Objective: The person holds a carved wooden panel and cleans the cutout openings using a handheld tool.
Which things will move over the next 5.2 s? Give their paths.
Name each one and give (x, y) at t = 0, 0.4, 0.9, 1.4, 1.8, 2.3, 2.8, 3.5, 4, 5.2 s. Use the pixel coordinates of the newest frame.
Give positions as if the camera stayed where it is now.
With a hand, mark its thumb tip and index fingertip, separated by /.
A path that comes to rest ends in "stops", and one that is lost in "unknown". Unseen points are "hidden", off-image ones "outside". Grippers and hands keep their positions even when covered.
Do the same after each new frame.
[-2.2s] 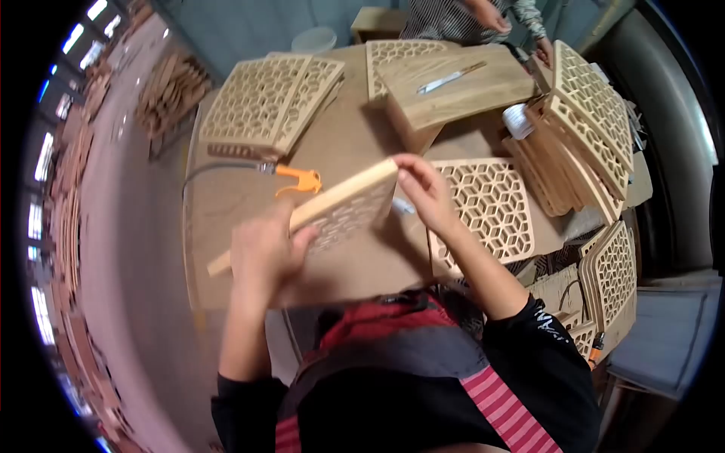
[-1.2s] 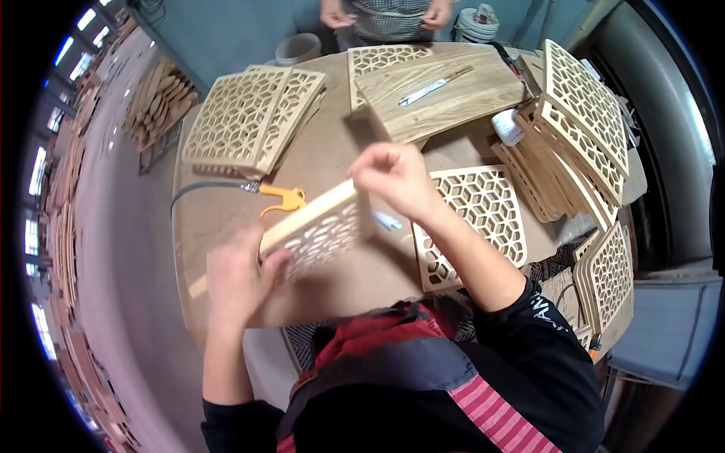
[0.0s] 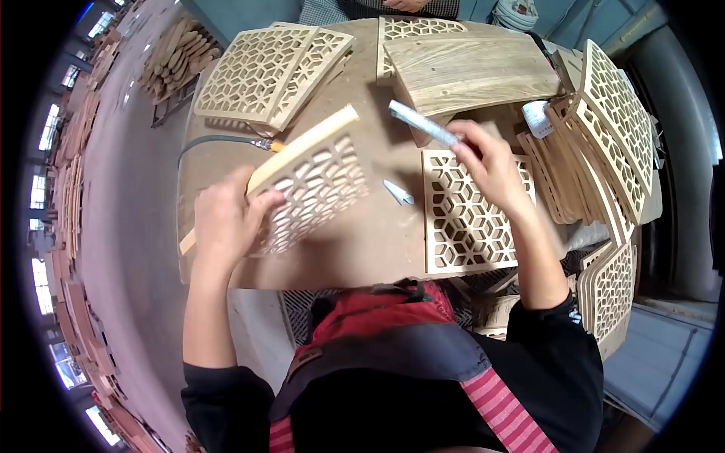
carved wooden lattice panel: (297, 195) (293, 197) (301, 192) (299, 192) (295, 192) (296, 187) (295, 183) (291, 179) (305, 182) (317, 184)
slim file with pale blue sandpaper: (442, 135) (388, 194) (360, 180) (340, 164) (332, 160) (356, 175) (333, 155) (339, 145) (356, 161) (349, 156)
left hand: (278, 195)/(258, 182) (283, 185)/(262, 170) (286, 188)/(263, 176) (287, 190)/(262, 176) (287, 187)/(260, 182) (285, 179)/(260, 174) (286, 176)/(260, 169) (284, 167)/(257, 168) (295, 175)/(270, 172) (305, 182)/(278, 176)
right hand: (452, 146)/(448, 130) (405, 210)/(395, 184) (384, 212)/(365, 175) (374, 202)/(344, 161) (354, 198)/(343, 160) (373, 206)/(365, 169) (348, 181)/(317, 133) (378, 175)/(342, 141) (391, 190)/(356, 149) (376, 186)/(355, 148)

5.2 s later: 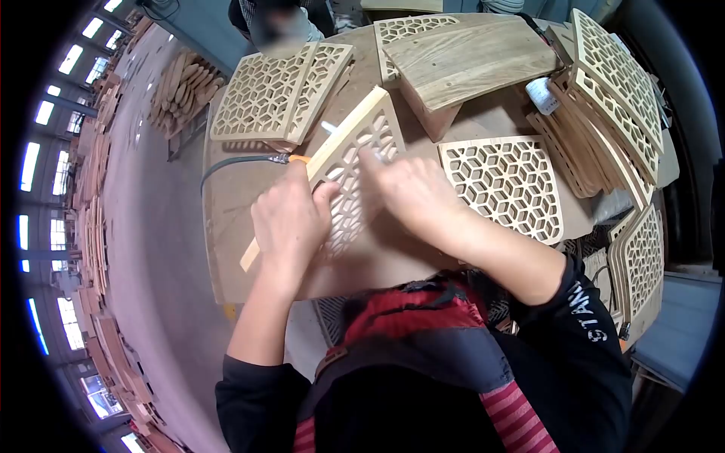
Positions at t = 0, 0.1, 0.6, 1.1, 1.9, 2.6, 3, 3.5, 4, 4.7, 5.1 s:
carved wooden lattice panel: (341, 185) (339, 183) (345, 185) (345, 178) (338, 201) (339, 187) (340, 191) (340, 191) (345, 194) (339, 192) (345, 194)
slim file with pale blue sandpaper: (367, 155) (388, 163) (386, 155) (450, 174) (440, 170) (411, 143) (412, 145) (419, 143) (418, 140) (417, 145) (422, 149)
left hand: (329, 184)/(303, 182) (327, 181)/(299, 178) (333, 185)/(306, 181) (330, 181)/(306, 165) (379, 160)/(343, 138) (367, 149)/(361, 139) (366, 148)/(359, 136) (367, 152)/(362, 137) (372, 155)/(366, 140) stops
right hand: (397, 178)/(372, 146) (416, 185)/(396, 155) (415, 184)/(390, 149) (475, 199)/(458, 175) (464, 185)/(444, 168) (438, 160)/(423, 145) (445, 159)/(424, 144) (450, 156)/(433, 141) (441, 156)/(430, 140) (442, 158)/(427, 144) (442, 165)/(423, 146)

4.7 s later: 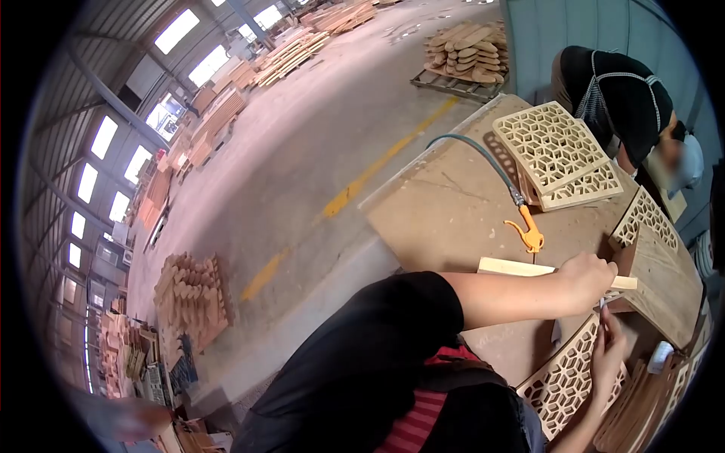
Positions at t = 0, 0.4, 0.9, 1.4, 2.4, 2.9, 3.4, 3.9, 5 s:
carved wooden lattice panel: (555, 280) (557, 286) (577, 292) (580, 301) (580, 301) (578, 295) (580, 307) stops
slim file with pale blue sandpaper: (603, 307) (602, 312) (606, 316) (603, 332) (607, 330) (605, 334) (610, 316) (606, 334) (603, 340)
left hand: (589, 287)/(597, 276) (591, 291)/(599, 280) (594, 289)/(601, 267) (596, 300)/(599, 276) (597, 305)/(601, 282) (597, 303)/(600, 277) stops
right hand: (603, 329)/(607, 313) (599, 332)/(604, 311) (603, 338)/(605, 324) (601, 349)/(602, 332) (603, 347)/(607, 330) (603, 352)/(606, 336) (606, 333)/(605, 321) (601, 350)/(603, 336) (593, 361)/(597, 347)

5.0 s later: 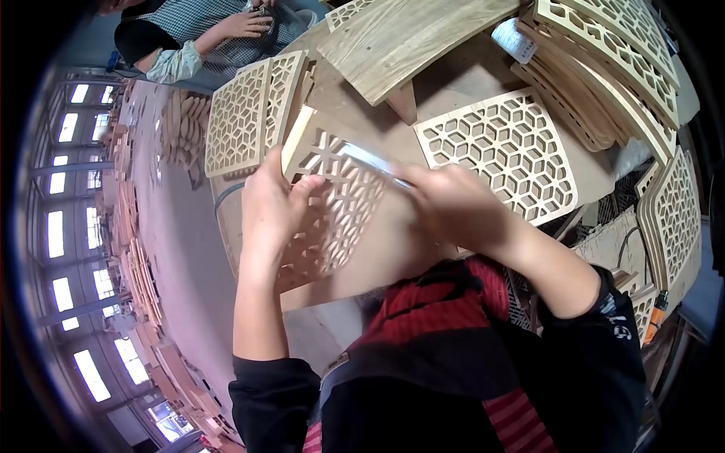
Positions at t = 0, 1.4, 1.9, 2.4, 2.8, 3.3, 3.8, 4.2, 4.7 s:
slim file with pale blue sandpaper: (387, 170) (330, 140) (355, 157) (397, 189) (366, 188) (321, 167) (355, 174) (356, 178) (343, 168)
left hand: (318, 179)/(296, 163) (321, 179)/(293, 172) (319, 174)/(290, 169) (324, 177)/(293, 175) stops
right hand: (413, 193)/(395, 180) (361, 169)/(335, 139) (386, 186)/(364, 151) (449, 215)/(414, 185) (412, 211)/(383, 186) (360, 186)/(339, 179) (400, 203)/(382, 192) (386, 194)/(368, 192) (368, 189)/(347, 171)

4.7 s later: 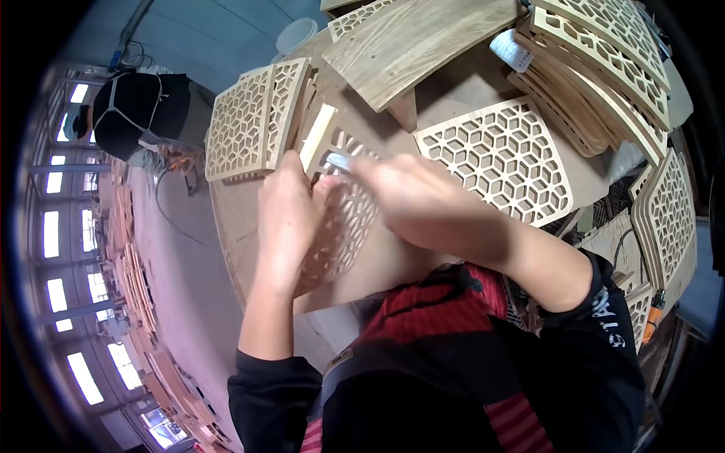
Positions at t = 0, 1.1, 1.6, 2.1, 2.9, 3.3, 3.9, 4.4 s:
carved wooden lattice panel: (324, 206) (315, 193) (317, 189) (324, 192) (335, 193) (337, 196) (322, 218) (318, 210)
slim file with pale blue sandpaper: (353, 166) (420, 164) (379, 157) (375, 162) (391, 161) (393, 161) (385, 173) (398, 177)
left hand: (335, 177)/(303, 179) (302, 163)/(286, 151) (306, 165)/(291, 153) (330, 173)/(298, 176) (340, 174)/(307, 175) (342, 178)/(310, 181) (331, 181)/(311, 176) (327, 178)/(302, 173)
right hand: (377, 187)/(356, 170) (448, 189)/(430, 161) (402, 181)/(386, 158) (394, 177)/(375, 159) (421, 181)/(392, 157) (419, 175)/(394, 160) (403, 198)/(384, 170) (430, 201)/(402, 176)

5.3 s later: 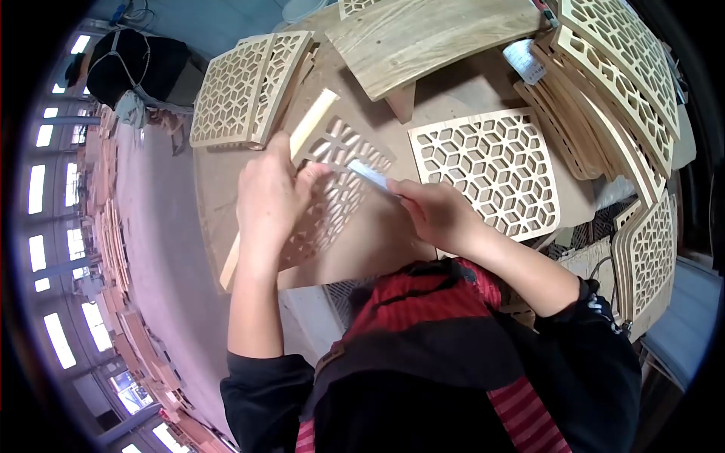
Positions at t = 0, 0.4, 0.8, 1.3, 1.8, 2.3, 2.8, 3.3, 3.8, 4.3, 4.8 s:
carved wooden lattice panel: (316, 193) (313, 192) (313, 191) (307, 185) (305, 185) (296, 182) (302, 181) (305, 175) (307, 176) (312, 174) (313, 177)
slim file with pale blue sandpaper: (387, 185) (383, 186) (385, 185) (363, 164) (356, 166) (375, 177) (366, 161) (353, 154) (366, 166) (409, 195) (404, 169)
left hand: (326, 166)/(289, 167) (322, 166)/(289, 167) (322, 165)/(286, 165) (314, 158)/(280, 162) (310, 154)/(282, 156) (310, 157)/(276, 153) (314, 153)/(279, 157) (310, 151)/(279, 154) (311, 153)/(277, 154) (307, 150)/(281, 146) (307, 153)/(283, 145)
right hand: (407, 198)/(390, 188) (400, 202)/(389, 194) (400, 203)/(388, 192) (376, 175)/(360, 165) (366, 175)/(355, 169) (396, 191)/(381, 179) (379, 172)/(364, 161) (365, 167)/(350, 158) (379, 177)/(363, 168) (423, 205)/(410, 195) (420, 179)/(409, 169)

